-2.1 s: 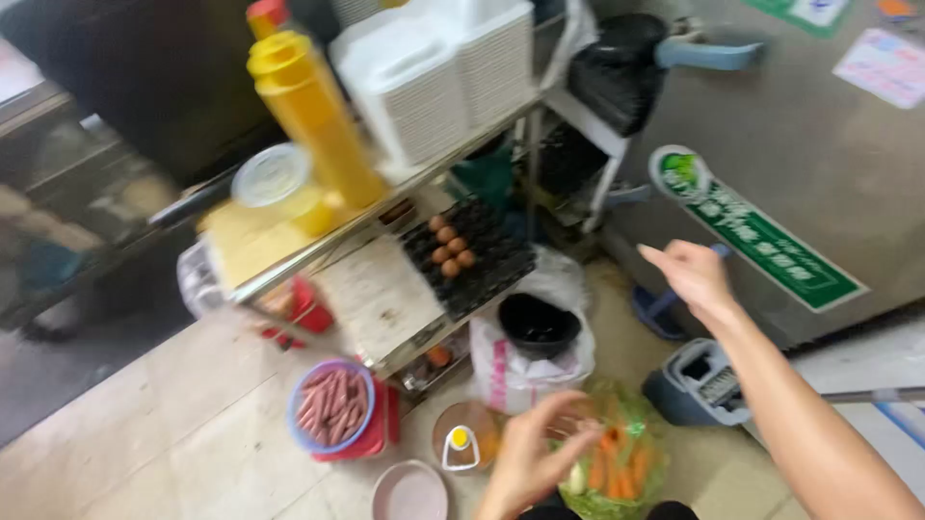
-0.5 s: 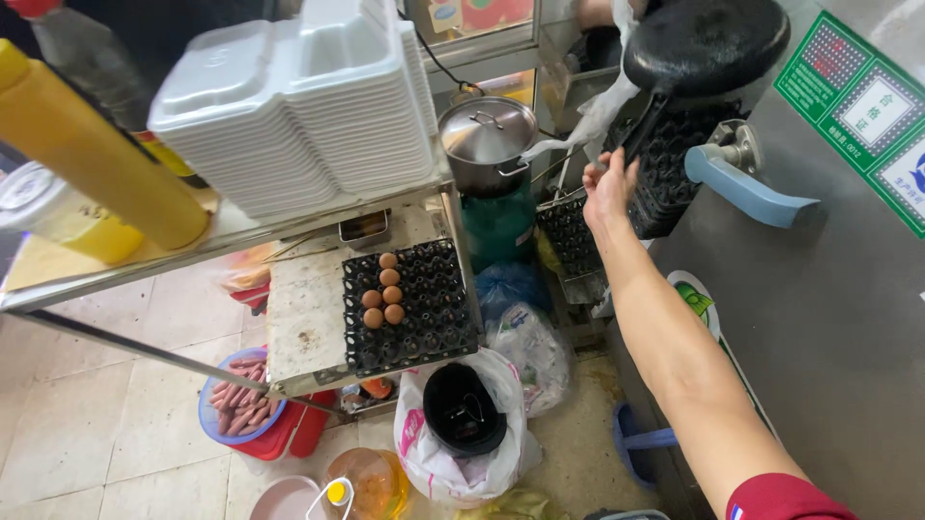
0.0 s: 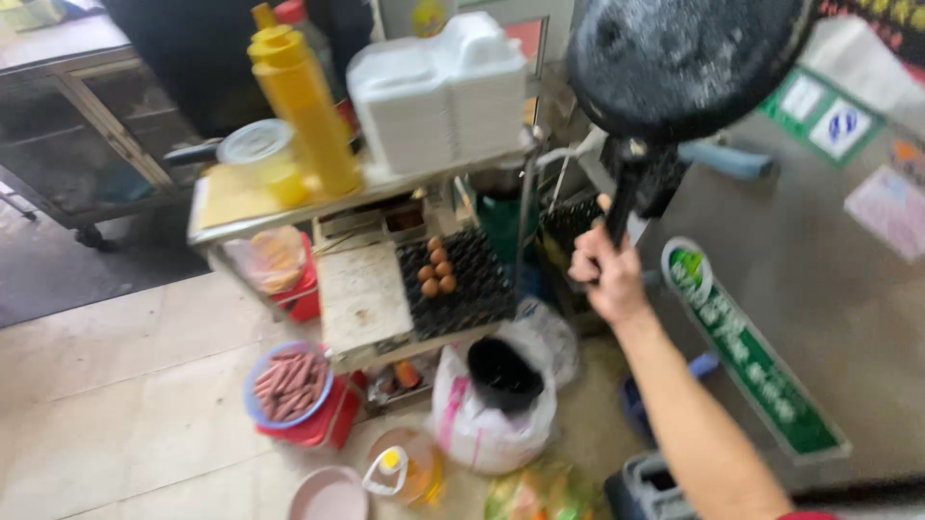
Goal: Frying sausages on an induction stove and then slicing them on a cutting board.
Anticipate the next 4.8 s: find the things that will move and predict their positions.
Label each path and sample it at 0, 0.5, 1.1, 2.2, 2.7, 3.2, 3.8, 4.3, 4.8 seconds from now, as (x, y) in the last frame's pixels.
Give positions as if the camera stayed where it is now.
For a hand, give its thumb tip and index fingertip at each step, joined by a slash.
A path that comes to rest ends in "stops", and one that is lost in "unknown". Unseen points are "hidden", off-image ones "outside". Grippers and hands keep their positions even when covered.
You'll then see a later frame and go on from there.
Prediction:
large black frying pan: (682, 58) (230, 320) outside hidden hidden (340, 154) (396, 129) (410, 135) (419, 147)
small frying pan with oil: hidden hidden (408, 145) (408, 145) (398, 147) (418, 201) (473, 271) (438, 222) hidden
right hand: (602, 225)/(602, 208) (312, 453)/(323, 464) (89, 409)/(97, 404) (345, 166)/(358, 177) (369, 176)/(362, 182) (420, 208)/(414, 209) (495, 281)/(487, 280) (392, 226)/(400, 228) (361, 186)/(358, 181)

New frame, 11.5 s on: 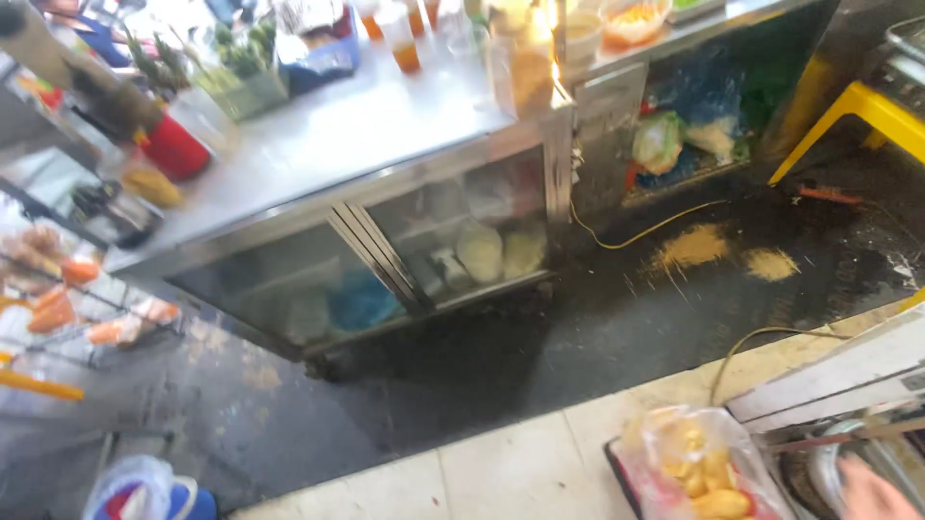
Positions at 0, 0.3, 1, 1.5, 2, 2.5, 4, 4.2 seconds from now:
right hand: (793, 421)/(788, 422) (616, 282)/(620, 306) (595, 157)/(608, 171) (597, 66)/(587, 85) (701, 11)/(687, 25) outside/(920, 337) outside outside

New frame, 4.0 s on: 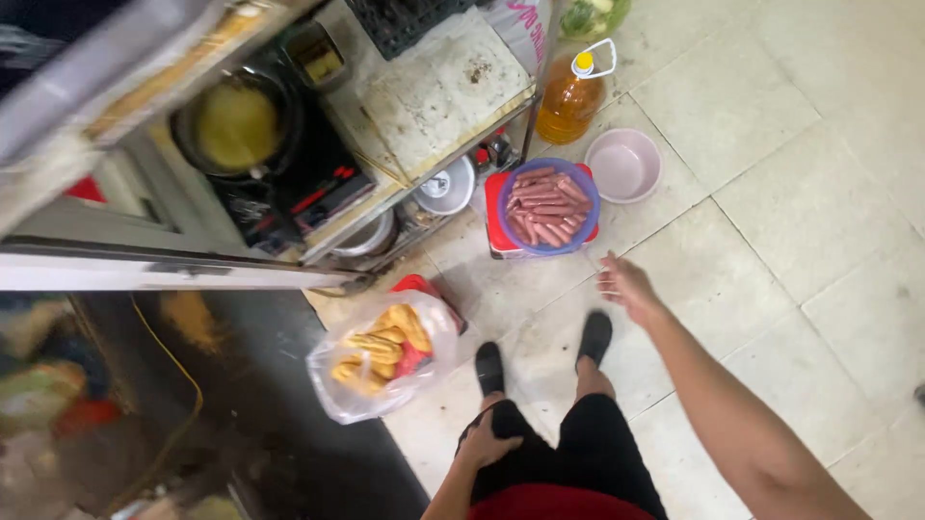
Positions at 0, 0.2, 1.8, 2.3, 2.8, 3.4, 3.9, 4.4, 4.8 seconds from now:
blue basket of raw sausages: (548, 207) (548, 207) (428, 39) (391, 13) hidden hidden hidden hidden hidden
left hand: (518, 439)/(493, 402) (537, 449)/(481, 428) unknown
right hand: (604, 255)/(601, 266) (578, 250)/(579, 258) (470, 95)/(464, 78) (431, 112)/(425, 117) (205, 367)/(203, 375) outside outside outside outside

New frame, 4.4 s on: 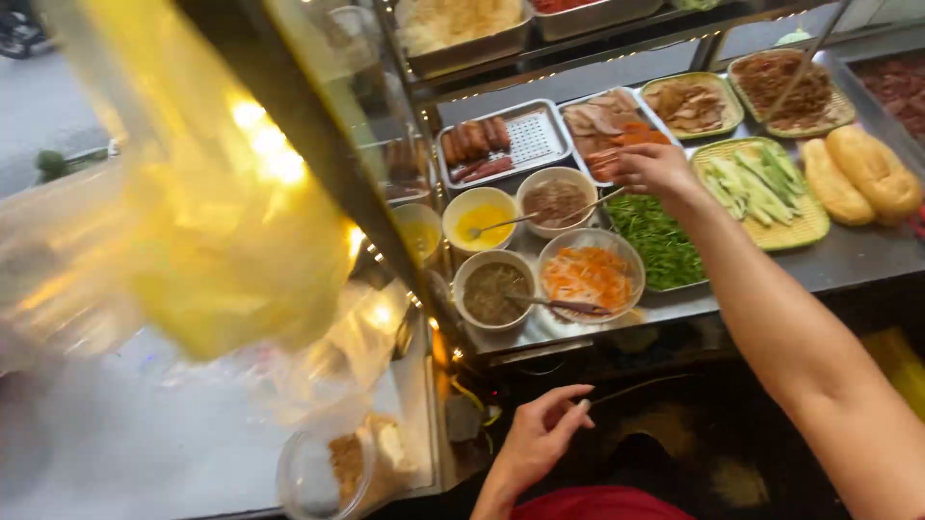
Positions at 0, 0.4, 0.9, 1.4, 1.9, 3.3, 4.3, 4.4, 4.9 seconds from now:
perforated steel tray with sausages: (502, 143) (502, 143) (466, 137) (491, 114) (714, 125) outside outside outside outside
solid steel drip tray: (502, 147) (502, 147) (472, 114) (508, 81) (796, 66) outside outside outside outside
left hand: (582, 408)/(589, 390) (557, 358)/(547, 337) (542, 370)/(530, 351) (548, 360)/(537, 341) (599, 196)/(605, 200) outside outside outside/(24, 519) (5, 488)/(25, 460)
right hand: (623, 157)/(618, 154) (517, 156)/(522, 157) (514, 150)/(516, 148) (544, 129)/(545, 124) (769, 174)/(765, 168) unknown

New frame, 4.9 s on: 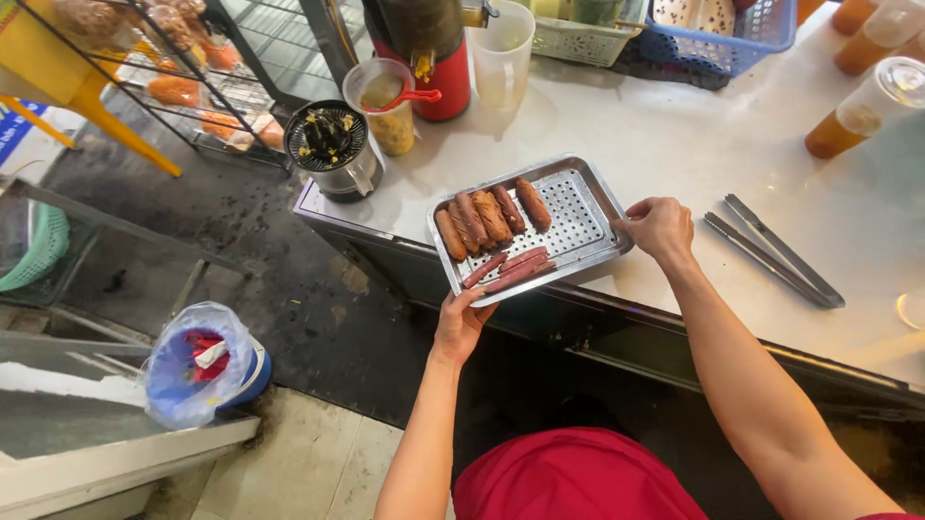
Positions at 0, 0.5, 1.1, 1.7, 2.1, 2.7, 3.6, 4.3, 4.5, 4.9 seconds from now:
perforated steel tray with sausages: (529, 230) (542, 210) (719, 134) (679, 164) (581, 196) (552, 182) (583, 288) hidden hidden hidden
solid steel drip tray: (530, 234) (544, 214) (535, 211) (536, 223) (528, 243) (553, 187) (587, 292) hidden hidden hidden
left hand: (475, 291)/(477, 272) (467, 272)/(486, 267) (490, 283)/(491, 270) (484, 278)/(490, 272) (468, 257)/(454, 250) (470, 243)/(452, 228) (105, 472)/(95, 487) outside outside outside
right hand: (616, 226)/(631, 215) (630, 193)/(634, 205) (842, 165)/(827, 172) (800, 189)/(797, 199) (678, 187)/(678, 197) (629, 173)/(633, 160) (482, 304)/(469, 289) outside outside outside

